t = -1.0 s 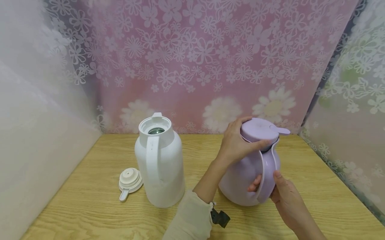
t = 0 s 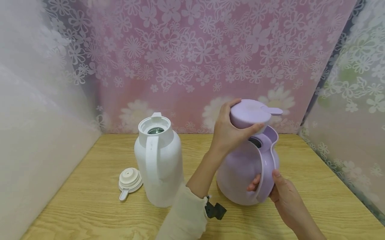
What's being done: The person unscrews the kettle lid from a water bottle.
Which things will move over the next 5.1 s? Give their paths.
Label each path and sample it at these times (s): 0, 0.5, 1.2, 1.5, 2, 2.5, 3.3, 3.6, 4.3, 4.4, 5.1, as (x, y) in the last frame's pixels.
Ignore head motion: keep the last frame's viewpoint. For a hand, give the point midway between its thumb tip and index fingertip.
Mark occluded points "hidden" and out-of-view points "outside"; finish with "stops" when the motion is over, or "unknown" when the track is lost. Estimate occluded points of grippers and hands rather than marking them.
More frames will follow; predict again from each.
purple kettle lid: (250, 114) (231, 121) (216, 135) (214, 142) (210, 154) (208, 169) (209, 181) (208, 183) (209, 184) (210, 184) (212, 188)
left hand: (254, 112) (235, 119) (220, 132) (217, 139) (214, 152) (212, 165) (212, 174) (211, 177) (219, 182) (221, 182) (223, 188)

